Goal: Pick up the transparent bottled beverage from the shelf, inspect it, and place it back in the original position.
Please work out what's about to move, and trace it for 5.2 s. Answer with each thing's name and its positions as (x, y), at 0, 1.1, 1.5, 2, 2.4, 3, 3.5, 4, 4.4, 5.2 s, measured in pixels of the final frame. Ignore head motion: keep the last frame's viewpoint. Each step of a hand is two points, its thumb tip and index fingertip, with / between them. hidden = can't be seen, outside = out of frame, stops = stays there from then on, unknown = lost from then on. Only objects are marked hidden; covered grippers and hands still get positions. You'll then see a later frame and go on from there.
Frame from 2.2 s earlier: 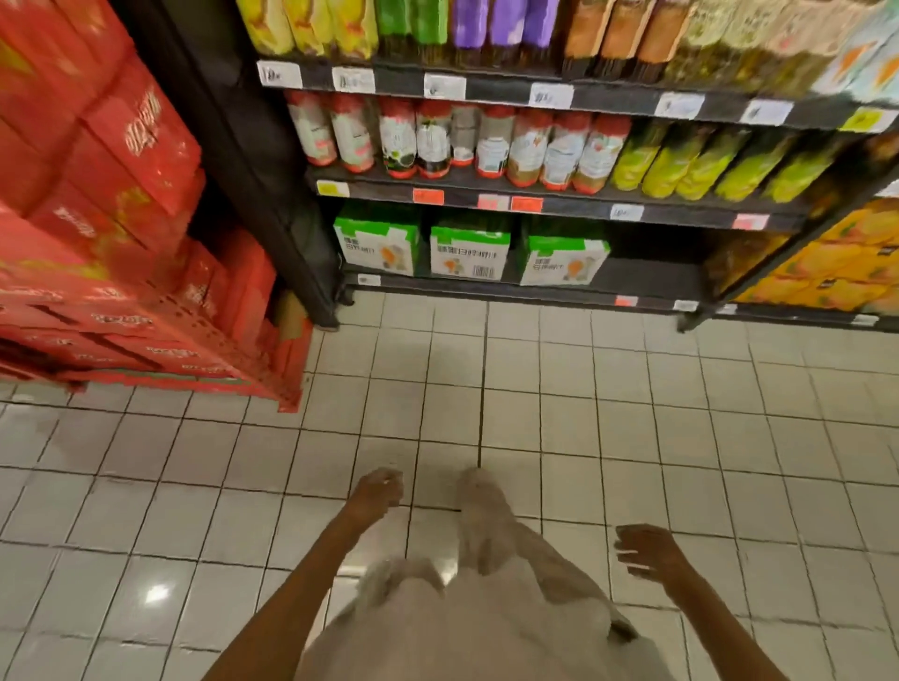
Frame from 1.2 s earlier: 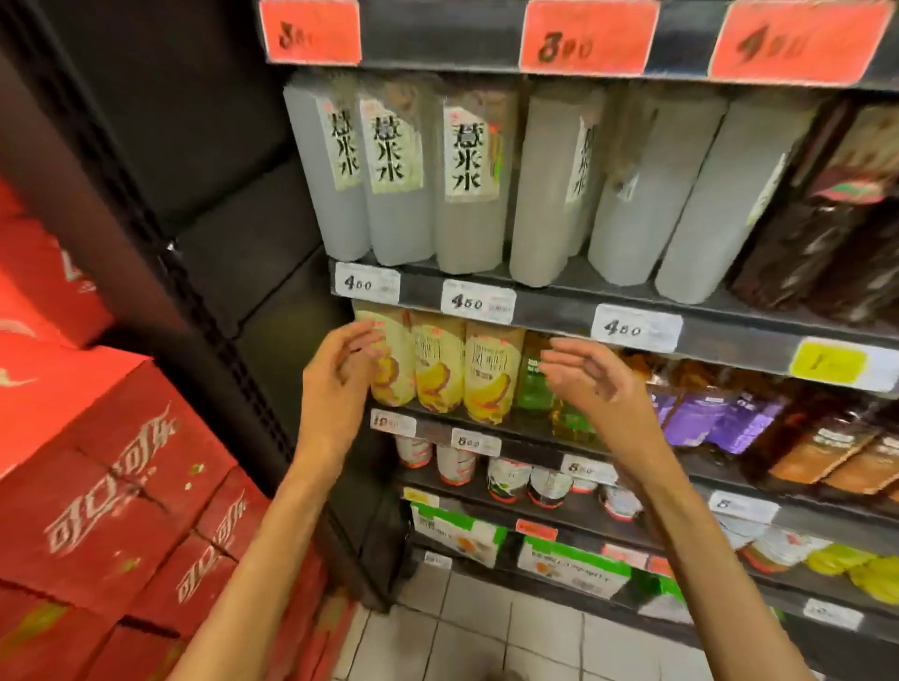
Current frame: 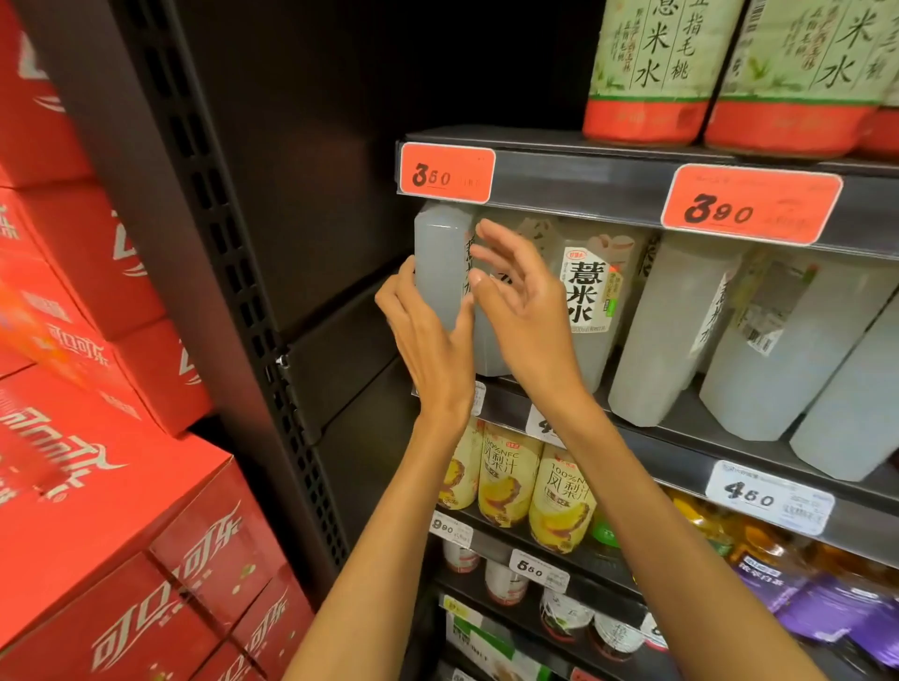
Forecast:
clear barley water bottle with green cap: (444, 274) (424, 387) (419, 434) (407, 476) (431, 459) (482, 437) (464, 421) (458, 413) (472, 412) (471, 448)
left hand: (472, 282)/(413, 258) (393, 438)/(439, 417) (363, 461)/(429, 446) (417, 510)/(449, 532) (379, 464)/(454, 433) (414, 426)/(488, 417) (426, 404)/(488, 429) (421, 413)/(488, 402) (426, 411)/(488, 399) (456, 458)/(502, 449)
right hand: (474, 275)/(484, 223) (438, 283)/(420, 255) (441, 250)/(375, 270) (426, 294)/(368, 318) (404, 307)/(400, 324) (469, 303)/(441, 315) (470, 272)/(412, 297) (489, 265)/(442, 275) (465, 293)/(444, 301) (445, 318)/(426, 345)

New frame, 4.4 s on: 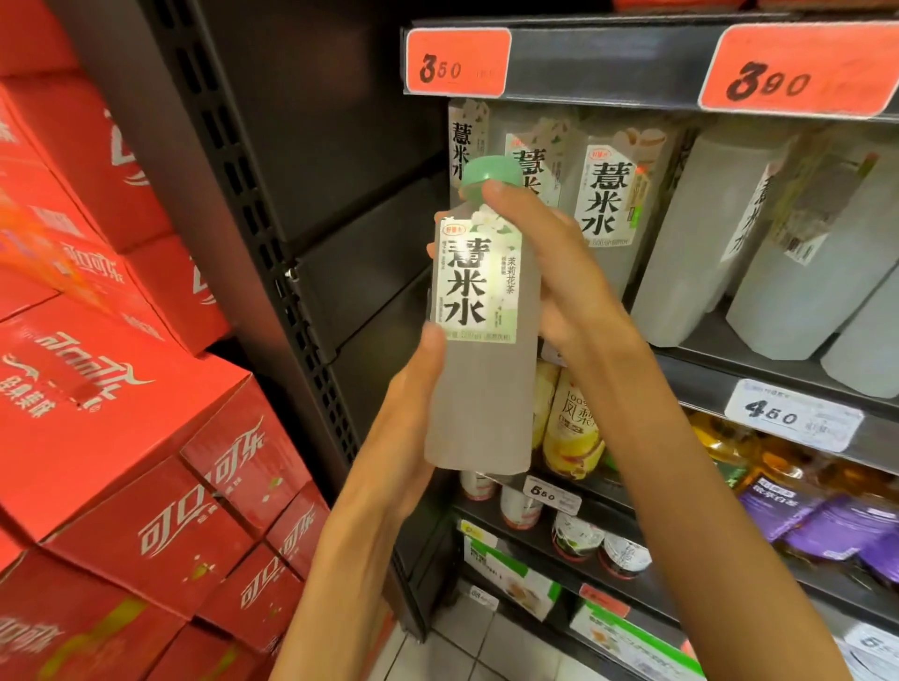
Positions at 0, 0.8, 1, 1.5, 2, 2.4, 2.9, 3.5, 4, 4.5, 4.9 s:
clear barley water bottle with green cap: (485, 323) (483, 358) (491, 363) (470, 335) (463, 304) (474, 305) (499, 321) (495, 332) (500, 324) (482, 327) (477, 319)
left hand: (437, 317)/(501, 310) (467, 356)/(514, 349) (473, 381)/(530, 366) (494, 377)/(478, 332) (492, 383)/(455, 319) (477, 373)/(427, 305) (449, 344)/(474, 334) (517, 388)/(515, 355) (447, 336)/(509, 331) (431, 327)/(486, 336) (481, 340)/(515, 330)
right hand: (477, 199)/(456, 214) (458, 234)/(439, 263) (454, 240)/(436, 269) (444, 210)/(437, 207) (425, 273)/(457, 191) (459, 304)/(483, 205) (480, 237)/(480, 201) (497, 195)/(482, 193) (516, 176)/(484, 179) (512, 176)/(456, 189) (489, 178)/(458, 195)

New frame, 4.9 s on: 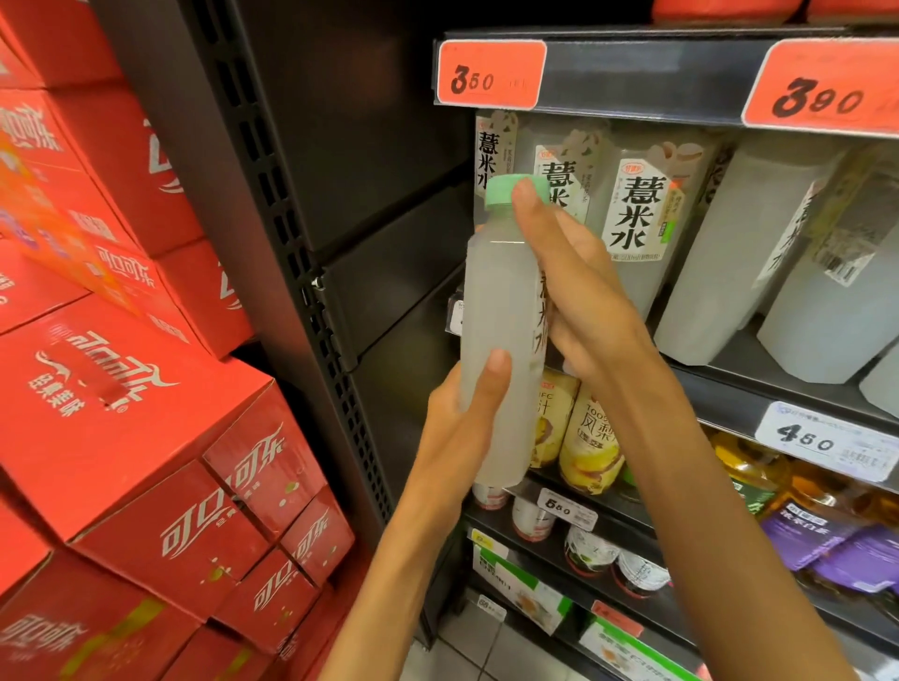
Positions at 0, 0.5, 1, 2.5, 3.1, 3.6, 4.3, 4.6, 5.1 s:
clear barley water bottle with green cap: (503, 334) (518, 340) (505, 357) (496, 298) (522, 320) (514, 325) (510, 354) (515, 365) (496, 345)
left hand: (508, 357)/(541, 345) (458, 336)/(526, 328) (478, 343)/(528, 337) (544, 367)/(440, 286) (540, 379)/(482, 309) (551, 427)/(515, 335) (516, 428)/(482, 328) (527, 419)/(509, 370) (434, 335)/(508, 324)
right hand: (521, 192)/(486, 208) (507, 209)/(486, 222) (487, 254)/(466, 266) (462, 327)/(499, 209) (527, 253)/(520, 206) (506, 270)/(493, 215) (525, 246)/(494, 242) (562, 195)/(501, 215) (536, 216)/(464, 232)

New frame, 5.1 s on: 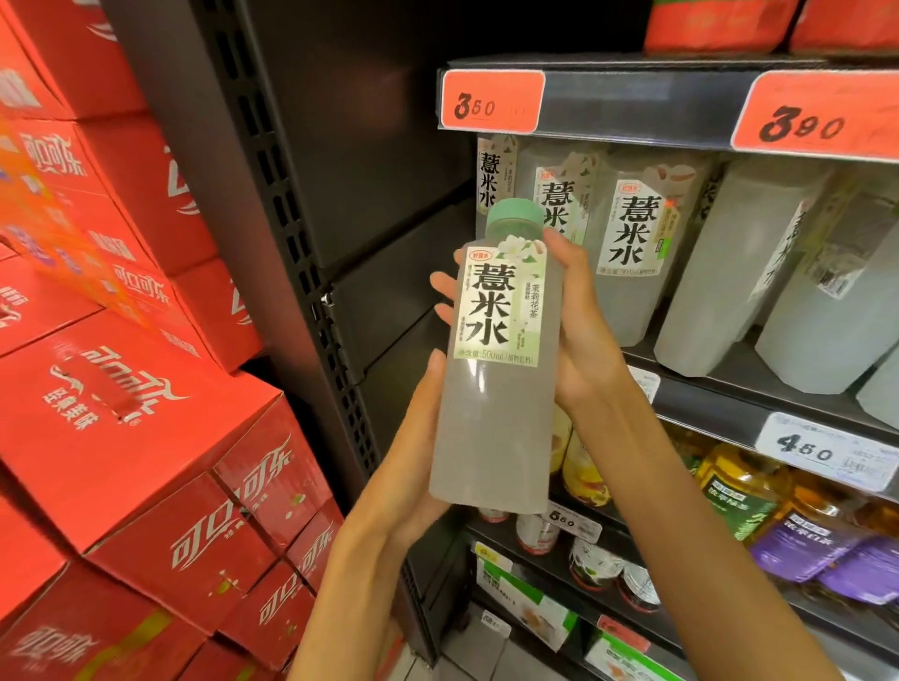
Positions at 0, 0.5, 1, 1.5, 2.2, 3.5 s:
clear barley water bottle with green cap: (500, 358) (509, 383) (496, 411) (490, 377) (470, 282) (460, 232)
left hand: (440, 349)/(511, 338) (490, 386)/(519, 394) (488, 381)/(526, 381) (491, 391)/(517, 383) (492, 350)/(459, 297) (481, 279)/(447, 243)
right hand: (537, 234)/(468, 249) (493, 264)/(471, 292) (469, 306)/(456, 323) (478, 276)/(466, 293) (439, 280)/(494, 191) (520, 215)/(568, 157)

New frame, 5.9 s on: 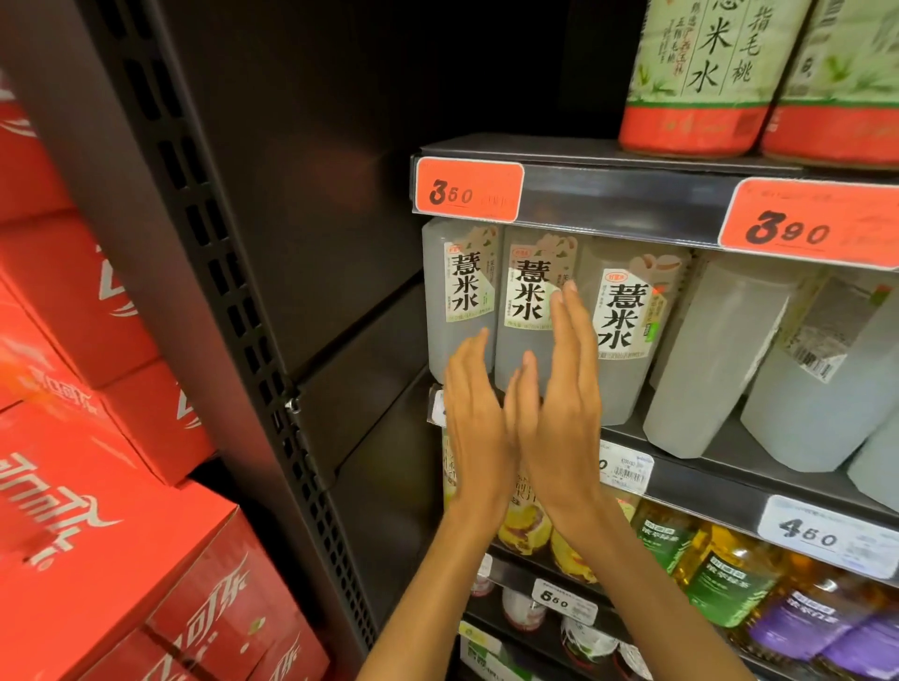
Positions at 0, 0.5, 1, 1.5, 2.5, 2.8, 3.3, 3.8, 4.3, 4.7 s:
clear barley water bottle with green cap: (531, 302) (542, 310) (504, 324) (539, 482) (545, 662) (527, 560) (550, 577) (566, 593) (560, 588) (549, 640)

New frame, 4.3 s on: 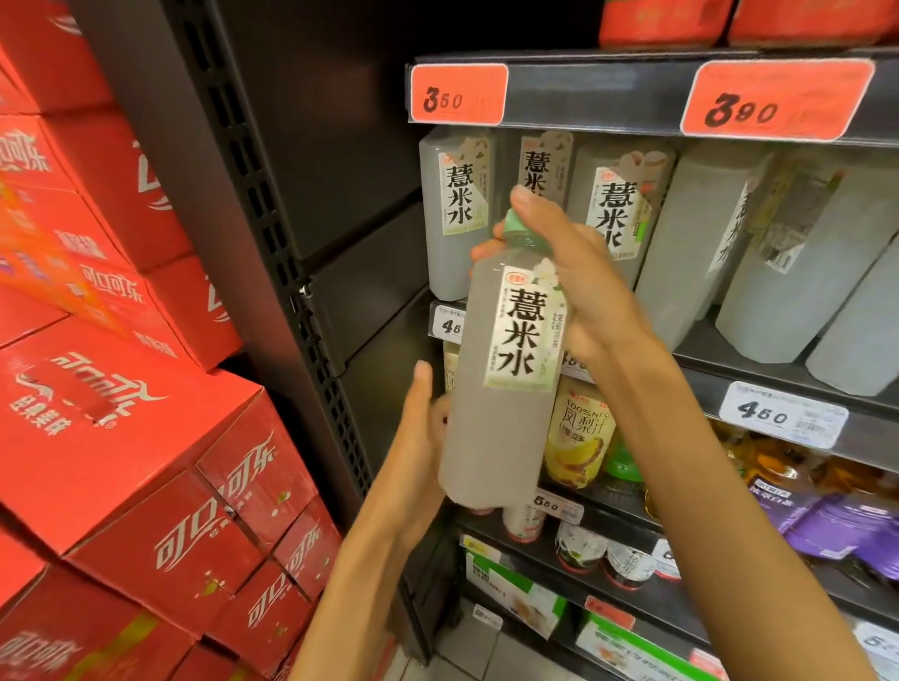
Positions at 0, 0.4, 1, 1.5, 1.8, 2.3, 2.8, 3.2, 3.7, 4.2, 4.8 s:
clear barley water bottle with green cap: (508, 362) (499, 372) (496, 393) (498, 352) (498, 339) (517, 324) (502, 341) (501, 339) (513, 367) (514, 386) (509, 367)
left hand: (441, 361)/(510, 364) (477, 377)/(530, 368) (499, 419)/(514, 410) (522, 411)/(496, 360) (512, 396)/(480, 326) (512, 383)/(499, 331) (449, 343)/(512, 343) (484, 361)/(516, 345) (459, 363)/(519, 363) (472, 356)/(522, 373) (499, 360)/(538, 362)
right hand: (504, 199)/(487, 233) (474, 251)/(453, 261) (469, 283)/(457, 299) (484, 259)/(471, 230) (487, 318)/(472, 235) (558, 199)/(499, 193) (533, 217)/(483, 223) (503, 242)/(482, 225) (538, 207)/(496, 224) (518, 219)/(473, 237) (516, 211)/(488, 226)

